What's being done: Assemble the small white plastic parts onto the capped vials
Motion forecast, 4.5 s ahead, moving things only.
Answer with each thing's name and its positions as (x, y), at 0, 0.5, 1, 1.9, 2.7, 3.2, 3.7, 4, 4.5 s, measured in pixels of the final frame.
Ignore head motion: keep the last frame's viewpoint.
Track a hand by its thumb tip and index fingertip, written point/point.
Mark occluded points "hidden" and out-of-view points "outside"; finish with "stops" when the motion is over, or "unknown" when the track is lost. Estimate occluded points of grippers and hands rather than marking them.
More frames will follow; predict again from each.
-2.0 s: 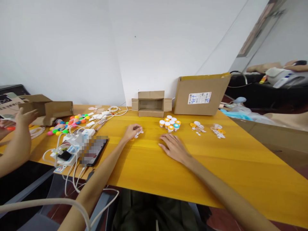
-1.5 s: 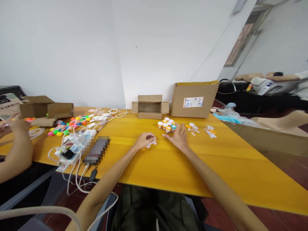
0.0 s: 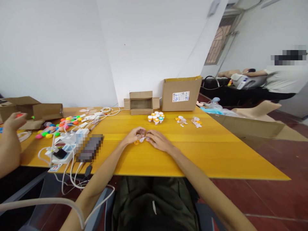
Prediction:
orange cap: (137, 142) (137, 142) (137, 142) (137, 142) (138, 138) (142, 138) (147, 138) stops
small clear plastic vial: (141, 135) (139, 136) (137, 136) (136, 135) (135, 133) (137, 134) stops
left hand: (145, 137)/(146, 132) (143, 135)/(144, 128) (140, 138)/(142, 126) (138, 141)/(138, 137) (140, 135)/(139, 135) (144, 133)/(144, 136) (142, 138)/(141, 137) (143, 141)/(142, 140) (142, 140)/(141, 140)

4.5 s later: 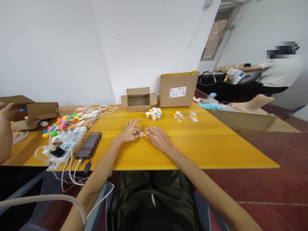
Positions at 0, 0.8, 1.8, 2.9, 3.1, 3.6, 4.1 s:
orange cap: (145, 135) (145, 134) (149, 131) (147, 138) (147, 138) (149, 135) (151, 130)
bunch of small white plastic parts: (141, 135) (141, 135) (141, 135) (141, 135) (143, 133) (144, 133) (147, 132)
right hand: (146, 136)/(144, 137) (147, 136)/(145, 137) (150, 131)/(148, 133) (147, 135)/(145, 138) (147, 135)/(144, 139) (148, 131)/(146, 134) (150, 127)/(151, 133)

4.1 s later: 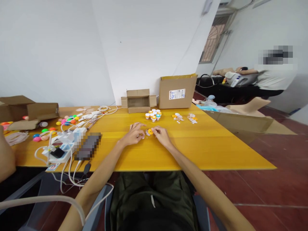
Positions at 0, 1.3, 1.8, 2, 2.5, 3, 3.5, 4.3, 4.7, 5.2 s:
orange cap: (150, 132) (146, 135) (144, 137) stops
left hand: (143, 137)/(144, 140) (140, 135)/(143, 135) (137, 134)/(142, 134) (138, 134)/(142, 135) (140, 135)/(142, 137) (138, 136)/(142, 132) (140, 135)/(145, 130) (140, 133)/(145, 134) (142, 137)/(145, 135) (145, 140)/(146, 138)
right hand: (150, 128)/(151, 134) (146, 131)/(144, 135) (144, 133)/(142, 135) (143, 133)/(142, 136) (144, 134)/(142, 136) (147, 131)/(144, 132) (148, 134)/(145, 135) (149, 135)/(146, 138) (147, 136)/(145, 138) (149, 135)/(147, 137)

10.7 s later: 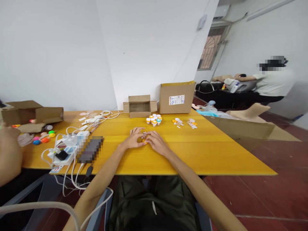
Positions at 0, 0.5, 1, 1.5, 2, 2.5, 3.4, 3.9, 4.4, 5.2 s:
left hand: (146, 143)/(145, 141) (146, 143)/(146, 141) (146, 144)/(146, 141) (146, 143)/(145, 141) (145, 143)/(146, 141) (141, 138)/(143, 137) (142, 137)/(142, 139) (143, 139)/(144, 142) stops
right hand: (146, 140)/(144, 142) (146, 140)/(144, 142) (146, 140)/(144, 143) (146, 140)/(145, 142) (147, 139)/(144, 142) (151, 135)/(147, 137) (146, 143)/(142, 138) stops

